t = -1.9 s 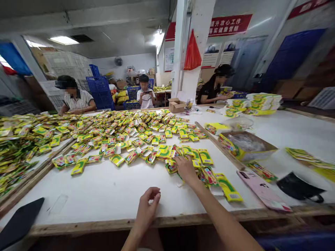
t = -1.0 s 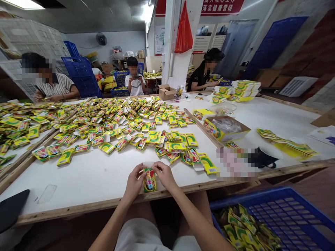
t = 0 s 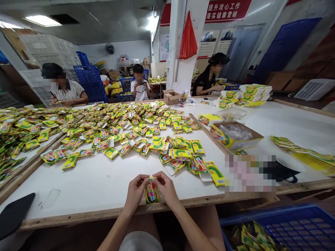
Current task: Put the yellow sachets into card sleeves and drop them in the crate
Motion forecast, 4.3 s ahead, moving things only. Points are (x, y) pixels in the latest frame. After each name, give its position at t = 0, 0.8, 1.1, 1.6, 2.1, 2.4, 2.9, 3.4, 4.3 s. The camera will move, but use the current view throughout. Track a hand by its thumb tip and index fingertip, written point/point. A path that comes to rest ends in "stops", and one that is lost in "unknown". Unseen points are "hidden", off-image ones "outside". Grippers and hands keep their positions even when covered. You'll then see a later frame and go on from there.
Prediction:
yellow card sleeve pack: (181, 153) (181, 153) (178, 154) (156, 185) (155, 189) (154, 192) (153, 191) (222, 221) hidden
yellow card sleeve pack: (177, 165) (177, 165) (177, 165) (177, 165) (177, 165) (177, 165) (177, 165) (177, 165) (153, 186)
left hand: (149, 178)/(150, 178) (151, 183)/(151, 180) (149, 181)/(149, 178) (154, 183)/(149, 173) (153, 185)/(153, 179) (152, 181)/(153, 177) (151, 179)/(152, 177) (147, 183)/(147, 179) (154, 190)/(150, 176)
right hand: (154, 177)/(153, 178) (185, 162)/(184, 153) (179, 160)/(180, 152) (161, 183)/(162, 174) (159, 177)/(156, 174) (155, 180)/(153, 178) (155, 177)/(154, 178) (209, 193)/(207, 195) (153, 176)/(153, 178)

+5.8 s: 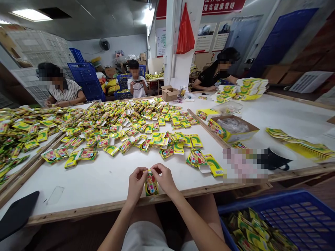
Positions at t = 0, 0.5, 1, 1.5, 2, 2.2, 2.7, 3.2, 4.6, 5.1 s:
yellow card sleeve pack: (151, 184) (166, 183) hidden hidden hidden hidden hidden hidden hidden hidden
yellow card sleeve pack: (125, 146) (125, 146) (133, 151) (155, 182) (153, 184) (153, 184) (175, 182) hidden hidden hidden
yellow card sleeve pack: hidden hidden hidden hidden hidden hidden hidden (141, 148) (155, 183) (155, 183)
left hand: (148, 171)/(148, 171) (145, 170)/(145, 165) (139, 152)/(131, 145) (155, 177)/(151, 172) (152, 173)/(152, 173) (150, 171)/(150, 171) (148, 166)/(149, 160) (141, 155)/(144, 145) (153, 174)/(154, 169) (152, 171)/(152, 171)
right hand: (152, 169)/(151, 171) (170, 174)/(168, 174) (192, 183)/(190, 183) (159, 175)/(159, 169) (155, 172)/(153, 174) (153, 169)/(152, 170) (179, 174)/(177, 174) unknown

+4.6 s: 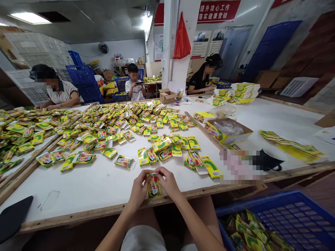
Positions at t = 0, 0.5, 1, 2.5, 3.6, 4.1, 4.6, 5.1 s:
yellow card sleeve pack: (154, 185) (154, 185) (208, 195) hidden hidden hidden hidden hidden
yellow card sleeve pack: (125, 162) (125, 162) (124, 161) (152, 185) hidden hidden hidden hidden
yellow card sleeve pack: (143, 156) (143, 156) (143, 156) (143, 156) (135, 160) (155, 179) (154, 185) (155, 186)
left hand: (151, 176)/(152, 171) (150, 173)/(151, 174) (130, 166)/(135, 157) (148, 173)/(149, 172) (138, 162)/(136, 161) (151, 179)/(147, 167) (153, 178)/(153, 175) (153, 177)/(154, 174)
right hand: (156, 174)/(153, 170) (154, 171)/(153, 174) (205, 184)/(203, 182) (152, 171)/(151, 172) (185, 183)/(183, 183) (159, 175)/(159, 167) (157, 173)/(156, 174) (157, 176)/(154, 175)

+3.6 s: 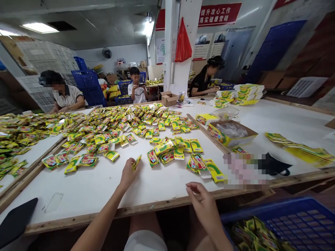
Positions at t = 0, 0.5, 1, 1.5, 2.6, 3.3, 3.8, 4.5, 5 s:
yellow card sleeve pack: (137, 163) (156, 182) (155, 189) (156, 191) (156, 189) (189, 190) hidden hidden hidden
yellow card sleeve pack: (153, 158) (153, 158) (153, 158) (153, 158) (153, 158) (153, 158) (158, 171) (165, 196) (160, 192)
left hand: (140, 165)/(137, 164) (153, 182)/(149, 170) (154, 181)/(155, 178) (155, 180)/(156, 178) (154, 175)/(155, 178) (155, 170)/(153, 164) (157, 165)/(153, 162) (163, 208)/(171, 207) (155, 196)/(150, 181)
right hand: (187, 187)/(186, 186) (161, 179)/(161, 170) (159, 176)/(157, 177) (158, 179)/(156, 179) (157, 175)/(156, 178) (192, 183)/(188, 181) (190, 189)/(188, 188) (170, 174)/(166, 173) (163, 178)/(161, 173)

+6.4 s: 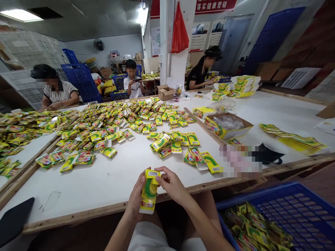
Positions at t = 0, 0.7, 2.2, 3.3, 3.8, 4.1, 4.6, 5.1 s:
yellow card sleeve pack: (150, 190) (150, 192) (154, 183) stops
left hand: (147, 174)/(150, 167) (145, 176)/(147, 168) (153, 179)/(151, 172) (151, 174)/(152, 173) (150, 171)/(151, 172) (151, 177)/(152, 175) (151, 179)/(151, 177) (150, 177)/(150, 175)
right hand: (154, 178)/(154, 173) (155, 178)/(153, 171) (156, 175)/(153, 171) (155, 172)/(154, 172) (153, 170)/(154, 172) (155, 173)/(153, 174) (156, 177)/(155, 178) (155, 179)/(153, 174)

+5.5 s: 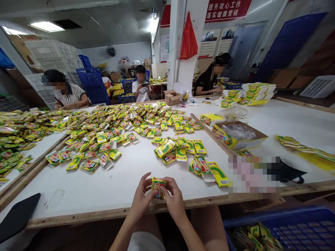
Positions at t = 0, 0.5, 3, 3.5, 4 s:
yellow card sleeve pack: (169, 158) (169, 158) (169, 158) (168, 157) (158, 162)
left hand: (156, 188)/(153, 175) (148, 192)/(153, 184) (159, 194)/(159, 182) (158, 192)/(159, 184) (154, 188)/(149, 175)
right hand: (161, 185)/(161, 181) (162, 192)/(157, 190) (221, 191)/(221, 188) (172, 148)/(171, 145) (162, 161)/(160, 158)

